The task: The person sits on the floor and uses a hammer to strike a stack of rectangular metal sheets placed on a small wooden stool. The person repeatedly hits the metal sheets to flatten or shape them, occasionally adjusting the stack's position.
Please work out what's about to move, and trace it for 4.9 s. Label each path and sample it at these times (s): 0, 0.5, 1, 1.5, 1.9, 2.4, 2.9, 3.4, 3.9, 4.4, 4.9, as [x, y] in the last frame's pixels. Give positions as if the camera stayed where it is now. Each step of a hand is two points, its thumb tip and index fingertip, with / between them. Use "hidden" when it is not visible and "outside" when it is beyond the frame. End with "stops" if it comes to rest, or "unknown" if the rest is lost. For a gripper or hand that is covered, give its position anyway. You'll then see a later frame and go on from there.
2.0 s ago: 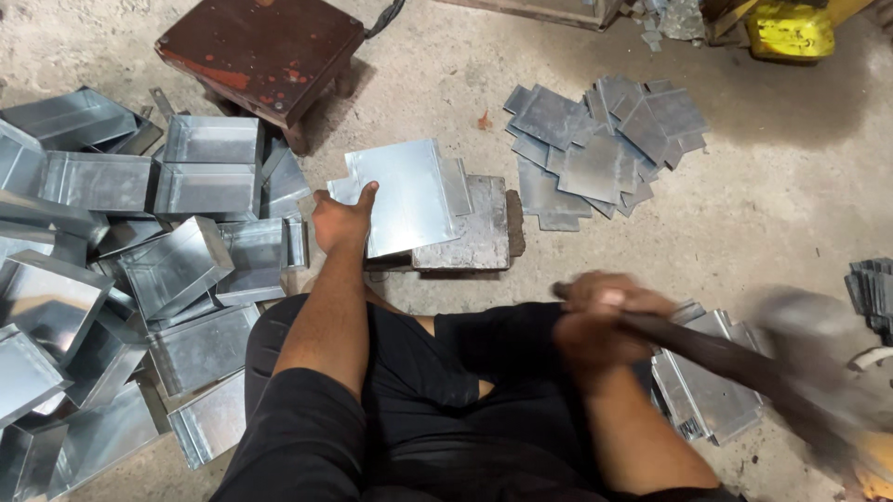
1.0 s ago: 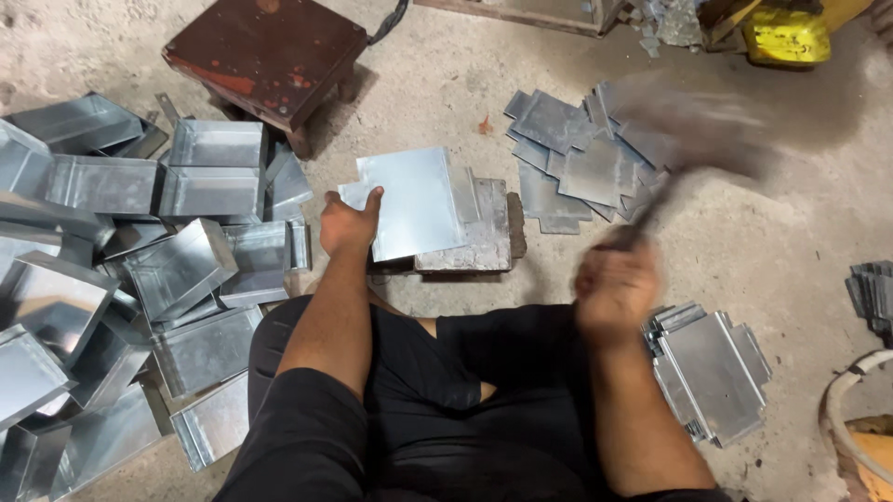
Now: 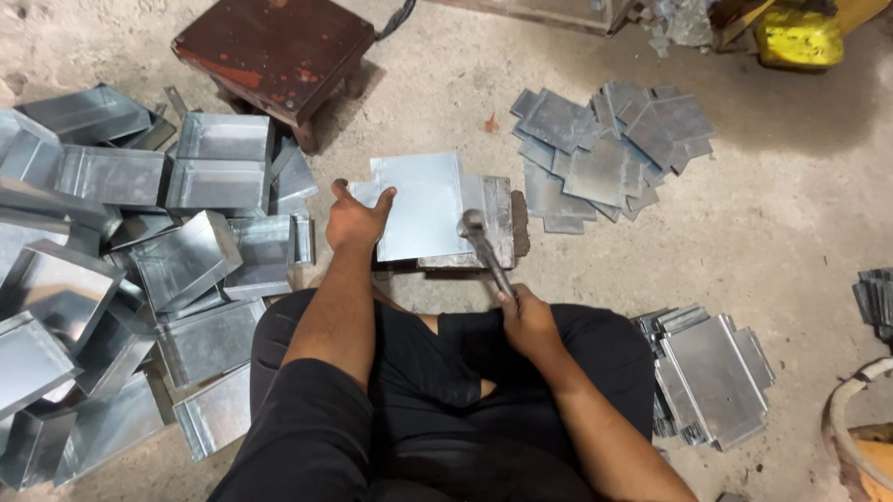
hammer: [487, 254] [704, 329] [796, 304] [626, 177] [489, 243] [756, 363] [795, 285] [570, 176] [503, 217] [529, 231] [776, 340]
left hand: [395, 192]/[337, 182] [389, 196]/[336, 186] [390, 193]/[343, 196] [390, 193]/[345, 205] [391, 192]/[348, 204] [394, 197]/[349, 202] [391, 201]/[347, 208] [392, 202]/[348, 207] [389, 195]/[347, 204] [391, 201]/[342, 195] [391, 201]/[342, 192]
right hand: [511, 278]/[516, 279] [605, 303]/[599, 276] [715, 312]/[684, 268] [593, 239]/[587, 249] [509, 268]/[517, 268] [640, 319]/[626, 288] [697, 282]/[684, 259] [561, 250]/[557, 248] [513, 265]/[524, 264] [517, 252]/[523, 245] [624, 298]/[625, 271]

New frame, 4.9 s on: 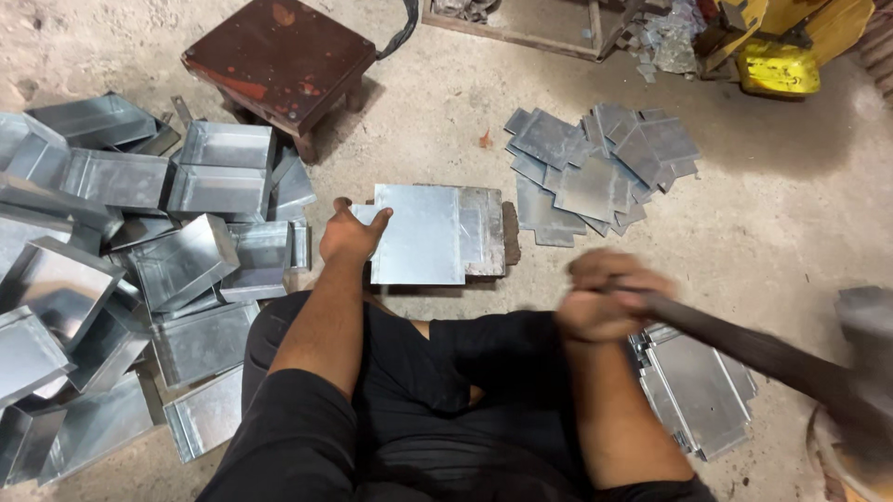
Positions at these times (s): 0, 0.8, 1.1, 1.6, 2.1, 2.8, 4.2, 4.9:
hammer: [760, 353] [492, 242] [655, 198] [511, 199] [484, 219] [489, 231] [512, 266] [512, 266]
flat notched metal sheet: [417, 234] [418, 234] [416, 232] [415, 236] [413, 240] [399, 178] [614, 155] [614, 155]
ridged notched metal sheet: [698, 390] [698, 390] [698, 390] [698, 390] [698, 390] [698, 390] [744, 405] [724, 318]
left hand: [392, 214]/[345, 204] [393, 214]/[345, 203] [389, 214]/[342, 204] [389, 215]/[342, 206] [381, 220]/[340, 213] [354, 188]/[360, 196] [436, 241]/[429, 239] [441, 247]/[436, 247]
right hand: [615, 310]/[617, 284] [491, 276]/[499, 267] [588, 250]/[584, 248] [513, 253]/[519, 249] [488, 262]/[500, 251] [485, 273]/[495, 284] [650, 379]/[714, 369] [751, 332]/[758, 288]

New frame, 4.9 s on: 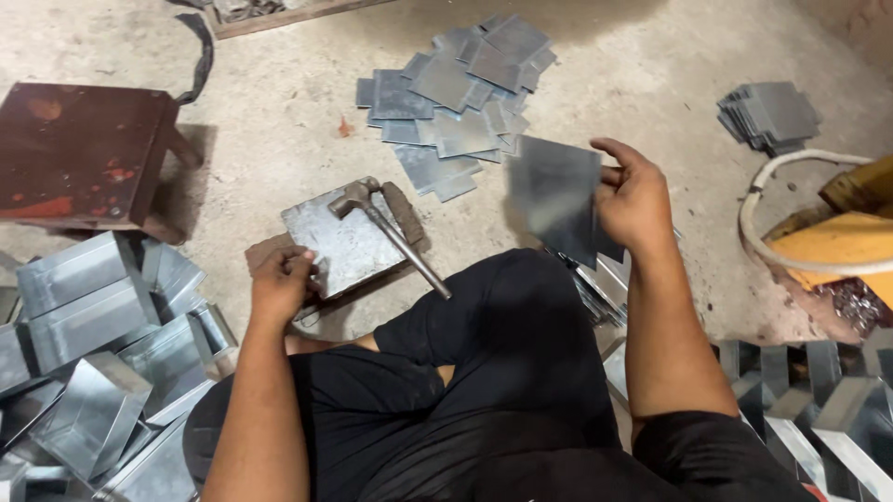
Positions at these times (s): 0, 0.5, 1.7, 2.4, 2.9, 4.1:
hammer: [392, 236] hidden [613, 145] [384, 205] [463, 211] [625, 191]
ridged notched metal sheet: [558, 198] [324, 259] [277, 220] stops
left hand: [310, 252]/[308, 253] [243, 259]/[266, 255] [233, 228]/[213, 252] stops
right hand: [604, 191]/[593, 147] [408, 286]/[366, 294] [555, 146]/[587, 115] [416, 249]/[421, 237] [438, 255]/[438, 245] [648, 224]/[595, 179]

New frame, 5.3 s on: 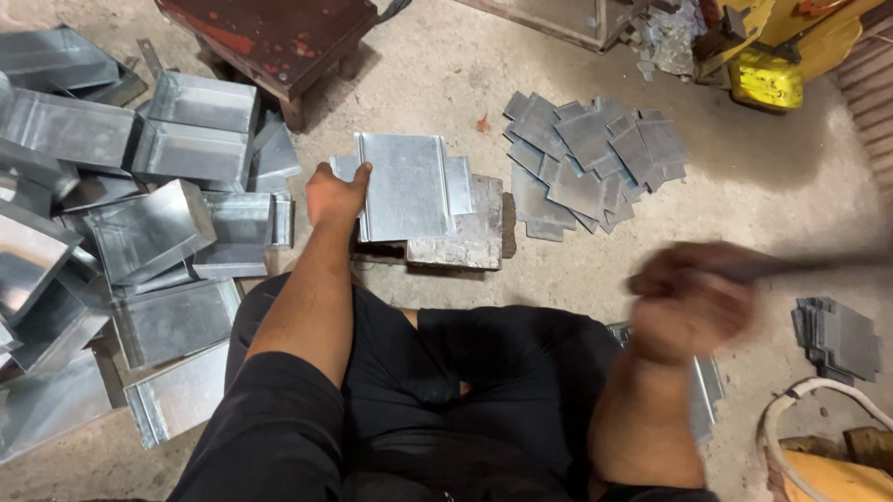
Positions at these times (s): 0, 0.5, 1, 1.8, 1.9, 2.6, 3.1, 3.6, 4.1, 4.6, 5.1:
hammer: [781, 268] [527, 218] [537, 246] [475, 232] [501, 216] [506, 199] [513, 223] [792, 351] [722, 200] [495, 217] [555, 253]
ridged notched metal sheet: [405, 187] [405, 191] [406, 192] [410, 195] [409, 192] [413, 195] [413, 201] [411, 210] [409, 213] [410, 220] [409, 227]
left hand: [370, 171]/[333, 179] [370, 171]/[333, 178] [372, 173]/[336, 180] [380, 176]/[336, 168] [378, 174]/[334, 168] [380, 175]/[338, 172] [382, 182]/[334, 165] [384, 184]/[336, 170] [379, 184]/[336, 172] [383, 190]/[340, 175] [385, 196]/[345, 178]
right hand: [712, 299]/[692, 272] [528, 268]/[525, 279] [518, 279]/[517, 266] [477, 254]/[485, 250] [499, 242]/[501, 238] [505, 240]/[508, 238] [502, 260]/[502, 252] [786, 408]/[771, 322] [659, 248]/[641, 250] [503, 251]/[498, 265] [502, 276]/[526, 265]

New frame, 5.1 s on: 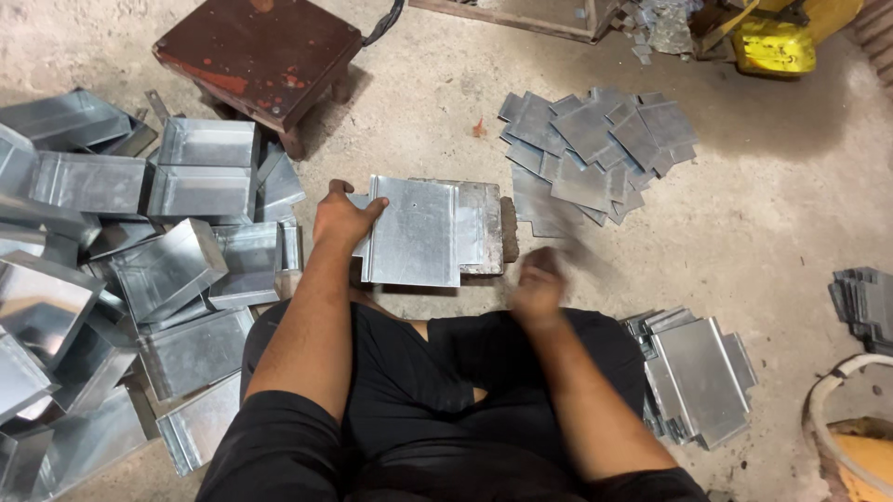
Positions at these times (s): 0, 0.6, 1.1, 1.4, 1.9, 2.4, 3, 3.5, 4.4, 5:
hammer: [561, 240] [718, 320] [785, 227] [482, 227] [765, 296] [634, 151] [498, 190] [532, 171] [469, 223] [487, 232]
ridged notched metal sheet: [413, 231] [411, 233] [410, 235] [409, 234] [411, 239] [410, 240] [405, 243] [398, 220] stops
left hand: [385, 205]/[345, 192] [384, 205]/[343, 192] [382, 207]/[343, 195] [383, 207]/[342, 195] [384, 210]/[342, 198] [383, 216]/[340, 202] [379, 214]/[335, 201] [358, 195]/[325, 185] [358, 194]/[324, 184] [350, 192]/[316, 181]
right hand: [509, 269]/[534, 255] [624, 286]/[604, 262] [727, 262]/[723, 221] [496, 245]/[497, 240] [681, 285]/[662, 241] [604, 213]/[584, 219] [506, 236]/[505, 219] [540, 229]/[534, 213] [482, 252]/[486, 243] [497, 273]/[499, 262]

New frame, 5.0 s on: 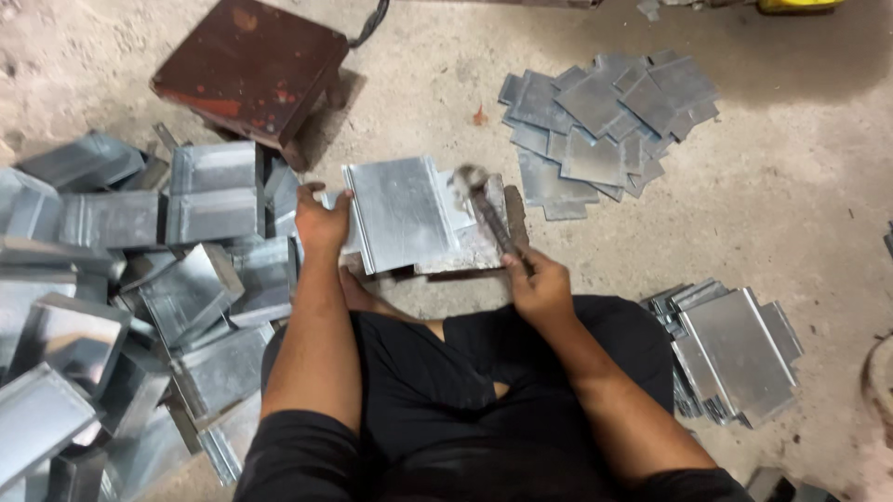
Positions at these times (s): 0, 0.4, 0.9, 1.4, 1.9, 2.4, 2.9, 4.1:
hammer: [491, 219] [483, 242] [577, 225] [625, 192] [583, 167] [558, 170] [520, 216] [541, 207]
ridged notched metal sheet: [400, 213] [396, 205] [395, 200] [393, 199] [396, 194] [399, 201] [398, 198] [404, 206]
left hand: [352, 192]/[318, 185] [344, 191]/[308, 166] [340, 183]/[314, 163] [336, 182]/[313, 167] [338, 179]/[317, 165] [340, 181]/[321, 166] stops
right hand: [505, 260]/[507, 248] [498, 273]/[500, 261] [551, 266]/[560, 243] [574, 246]/[584, 221] [561, 238]/[569, 212] [551, 233]/[557, 210] [528, 268]/[537, 251] [531, 254]/[541, 231]

